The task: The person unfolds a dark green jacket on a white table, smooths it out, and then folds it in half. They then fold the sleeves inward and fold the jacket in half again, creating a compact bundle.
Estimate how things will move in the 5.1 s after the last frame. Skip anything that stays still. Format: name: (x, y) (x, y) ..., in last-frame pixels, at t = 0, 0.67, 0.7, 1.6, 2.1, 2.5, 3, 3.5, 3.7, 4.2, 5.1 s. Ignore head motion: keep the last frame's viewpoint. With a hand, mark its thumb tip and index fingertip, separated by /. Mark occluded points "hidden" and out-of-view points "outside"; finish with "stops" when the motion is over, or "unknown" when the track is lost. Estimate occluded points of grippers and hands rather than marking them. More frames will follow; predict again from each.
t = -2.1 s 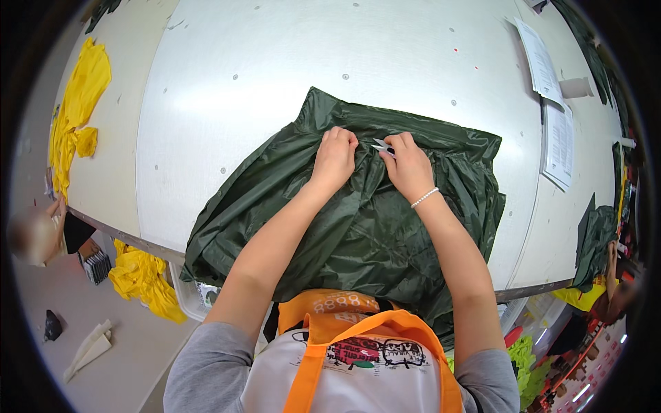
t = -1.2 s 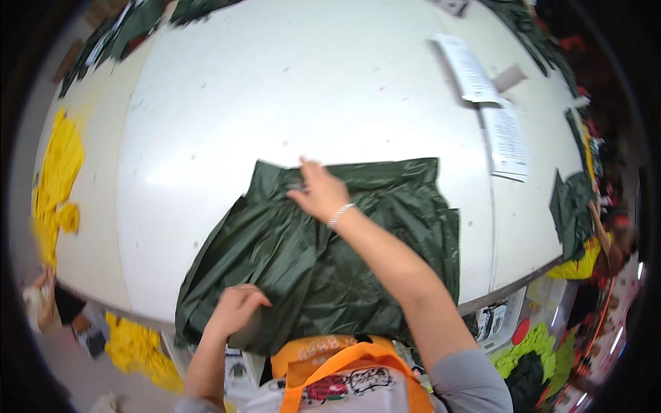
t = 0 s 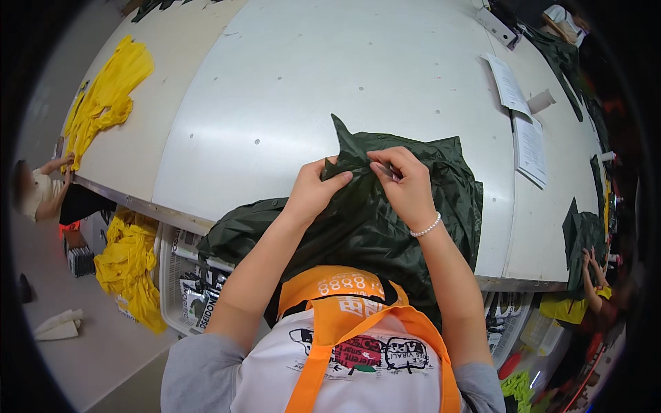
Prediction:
dark green jacket: (362, 217) (351, 222) stops
pink thread snips: (390, 171) (380, 168) (381, 168) (369, 171) (379, 162) (385, 167) (369, 163) (371, 161) (376, 161) (395, 140) (382, 165)
left hand: (349, 175)/(353, 166) (343, 165)/(344, 160) (343, 164)/(344, 160) (334, 161)/(339, 162) (340, 163)/(344, 163) (336, 156)/(340, 156) unknown
right hand: (375, 168)/(374, 156) (365, 163)/(370, 154) (366, 164)/(372, 154) (347, 173)/(360, 154) (353, 156)/(356, 153) (372, 162)/(377, 153) (355, 165)/(366, 156) (358, 161)/(368, 156) (349, 159)/(360, 150) (366, 134)/(371, 136) (357, 158)/(366, 151)

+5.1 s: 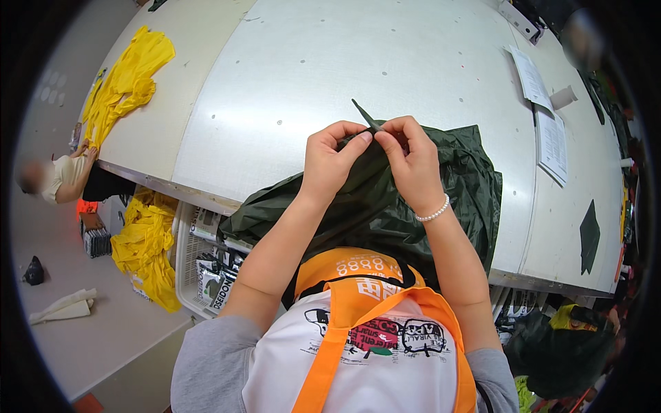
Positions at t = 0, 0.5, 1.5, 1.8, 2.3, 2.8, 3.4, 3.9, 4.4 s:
dark green jacket: (370, 203) (374, 203) (374, 202) (372, 201) (372, 202) (390, 197) (423, 195) (454, 188) (431, 193)
pink thread snips: (404, 145) (421, 128) (420, 129) (401, 141) (395, 144) (412, 118) (491, 167) (492, 177) (547, 204)
left hand: (366, 138)/(369, 132) (369, 138)/(370, 138) (366, 134)/(367, 132) (362, 131)/(365, 129) (358, 129)/(362, 129) (352, 123)/(353, 123) (436, 134)/(434, 118) (476, 138)/(474, 148) (453, 159)/(437, 167)
right hand: (379, 137)/(388, 131) (391, 121)/(399, 118) (393, 120)/(399, 123) (379, 137)/(391, 125) (372, 134)/(383, 128) (387, 111)/(387, 115) (483, 169)/(488, 168) (483, 176)/(487, 164) (524, 187)/(526, 189)

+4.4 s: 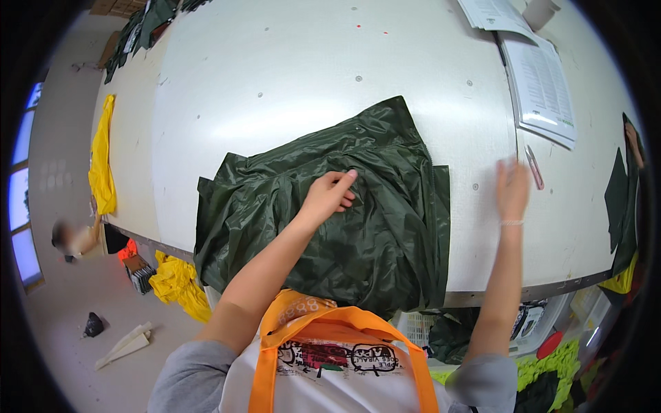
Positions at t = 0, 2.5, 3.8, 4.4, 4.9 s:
dark green jacket: (336, 222) (166, 198) (242, 211) (255, 219) (278, 191)

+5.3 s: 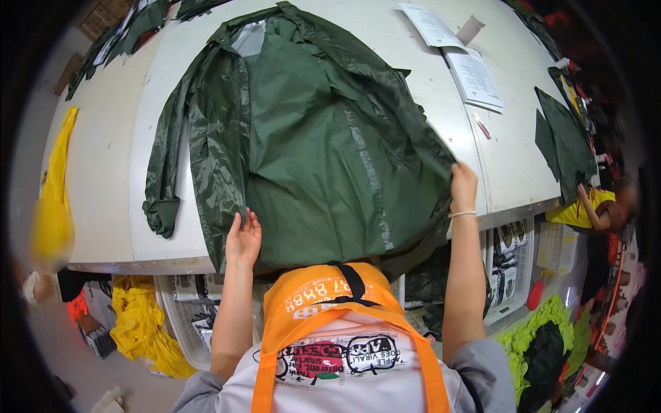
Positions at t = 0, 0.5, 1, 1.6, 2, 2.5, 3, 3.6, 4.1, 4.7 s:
dark green jacket: (305, 139) (283, 145) (285, 126) (276, 160) (281, 167) stops
left hand: (236, 214)/(245, 210) (260, 202)/(270, 192) (252, 224)/(260, 218) (263, 213)/(270, 212) (273, 208)/(281, 211) (286, 202)/(297, 203) (288, 202)/(298, 203) (290, 202)/(302, 202) (293, 202)/(302, 203) (288, 215)/(293, 216)
right hand: (448, 165)/(441, 161) (379, 143)/(395, 138) (494, 5)/(497, 9) (317, 241)/(321, 214) (399, 208)/(401, 200) (304, 246)/(312, 232) (315, 211)/(317, 209) (310, 210)/(317, 204) (299, 220)/(306, 221) (299, 222)/(300, 223)

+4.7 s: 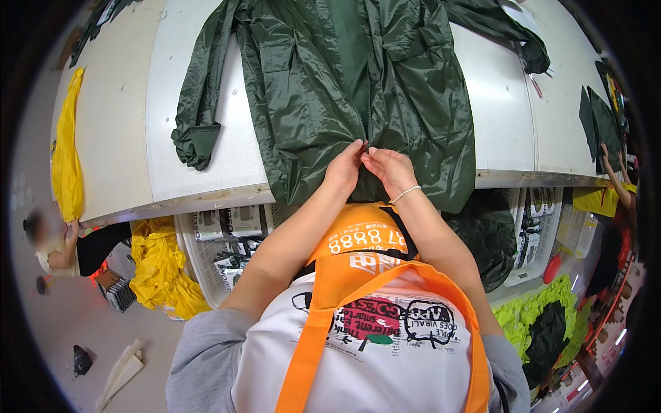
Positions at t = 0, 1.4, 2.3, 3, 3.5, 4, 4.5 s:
dark green jacket: (356, 88) (347, 78) (346, 73) (347, 75) (347, 71) (348, 72) (351, 67)
left hand: (358, 141)/(363, 143) (363, 165)/(365, 169) (367, 163)/(370, 168) (367, 164)/(370, 170) (373, 158)/(377, 163) (370, 155)/(373, 158) (377, 164)/(367, 176)
right hand: (371, 149)/(371, 151) (372, 145)/(376, 144) (364, 121)/(368, 120) (381, 153)/(383, 146) (382, 142)/(383, 138) (389, 145)/(390, 141) (390, 114)/(390, 110)

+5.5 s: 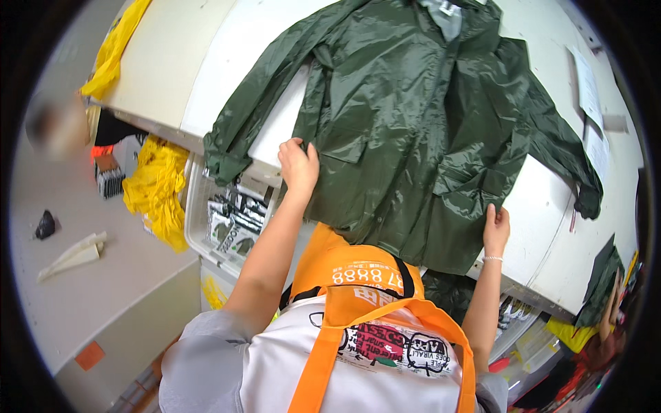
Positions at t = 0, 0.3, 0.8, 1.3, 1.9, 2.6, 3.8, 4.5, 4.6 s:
dark green jacket: (403, 129) (415, 119) (411, 124) (396, 125) (406, 110) (404, 116) (400, 134) stops
left hand: (310, 146)/(298, 141) (298, 143)/(291, 139) (248, 124)/(253, 132) (243, 153)/(230, 154) outside (416, 4)/outside (409, 58)/(389, 57) (413, 53)/(404, 60) (415, 56)/(406, 62)
right hand: (491, 205)/(495, 206) (499, 210)/(496, 220) (514, 216)/(508, 226) (494, 241)/(494, 246) (493, 21)/(490, 40) (479, 34)/(481, 39) (433, 56)/(441, 40) (427, 62)/(429, 64) (427, 62)/(428, 63)

